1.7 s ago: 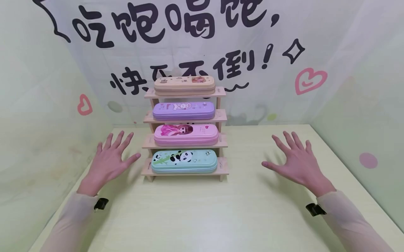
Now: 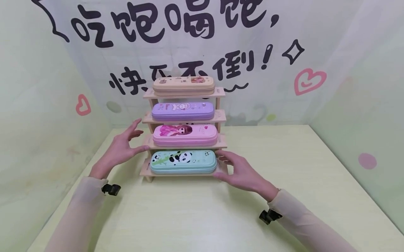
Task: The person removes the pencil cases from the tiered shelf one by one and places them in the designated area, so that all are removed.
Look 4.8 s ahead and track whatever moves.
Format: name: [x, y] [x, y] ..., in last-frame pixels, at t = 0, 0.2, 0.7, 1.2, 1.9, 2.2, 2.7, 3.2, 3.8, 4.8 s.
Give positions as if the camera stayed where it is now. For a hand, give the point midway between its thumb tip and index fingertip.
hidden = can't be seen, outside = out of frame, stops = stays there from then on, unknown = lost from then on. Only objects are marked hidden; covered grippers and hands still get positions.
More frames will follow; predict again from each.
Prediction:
mint green panda pencil case: [184, 161] [184, 161] [184, 161] [184, 164] [182, 157] [182, 158] [183, 163] [184, 163] [186, 164] [203, 165]
right hand: [215, 164] [213, 164] [211, 165] [210, 166] [205, 157] [205, 158] [205, 163] [205, 163] [207, 165] [226, 166]

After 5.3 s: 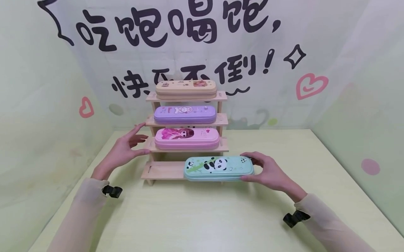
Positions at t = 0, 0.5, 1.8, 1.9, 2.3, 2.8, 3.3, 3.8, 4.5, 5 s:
mint green panda pencil case: [218, 168] [233, 167] [265, 158] [265, 157] [263, 153] [261, 144] [264, 142] stops
right hand: [241, 168] [256, 167] [288, 159] [288, 158] [284, 152] [281, 144] [283, 141] [284, 139] stops

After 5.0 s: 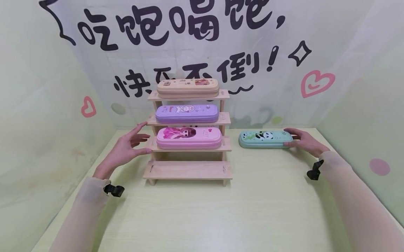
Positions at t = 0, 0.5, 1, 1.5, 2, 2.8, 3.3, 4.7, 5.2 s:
right hand: [286, 137] [294, 137] [288, 148] [262, 154] [237, 149] [216, 139] [212, 139] stops

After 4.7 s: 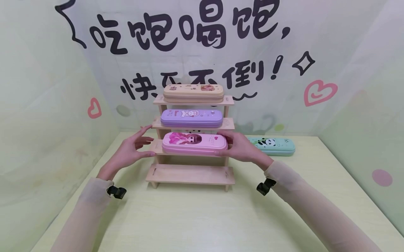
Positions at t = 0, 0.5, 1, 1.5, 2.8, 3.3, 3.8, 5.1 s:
pink princess pencil case: [194, 143] [195, 143] [196, 145] [202, 148] [233, 152] [247, 153] [267, 152] [279, 161]
right hand: [215, 143] [216, 144] [218, 145] [224, 147] [257, 151] [272, 151] [293, 153] [302, 161]

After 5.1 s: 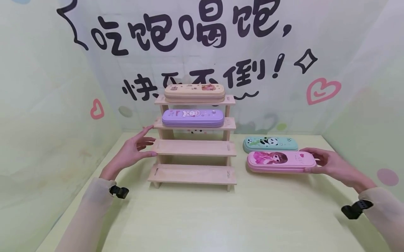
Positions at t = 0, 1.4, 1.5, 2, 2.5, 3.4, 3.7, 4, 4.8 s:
pink princess pencil case: [281, 161] [277, 160] [277, 159] [276, 159] [275, 159] [269, 159] stops
right hand: [305, 161] [301, 159] [301, 159] [300, 159] [299, 159] [300, 159] [303, 153] [289, 146] [247, 132]

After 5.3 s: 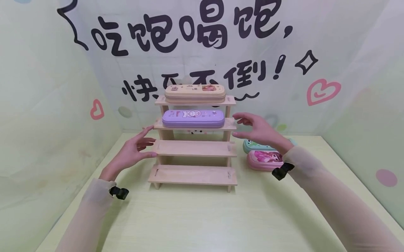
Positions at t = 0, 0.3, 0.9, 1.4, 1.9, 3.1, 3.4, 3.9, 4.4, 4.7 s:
purple cartoon pencil case: [193, 118] [193, 118] [193, 118] [193, 119] [194, 120] [196, 120] [196, 121] [196, 121] [198, 122] [200, 123]
right hand: [234, 125] [228, 122] [221, 118] [217, 116] [218, 118] [217, 120] [216, 119] [216, 121] [219, 120] [222, 121]

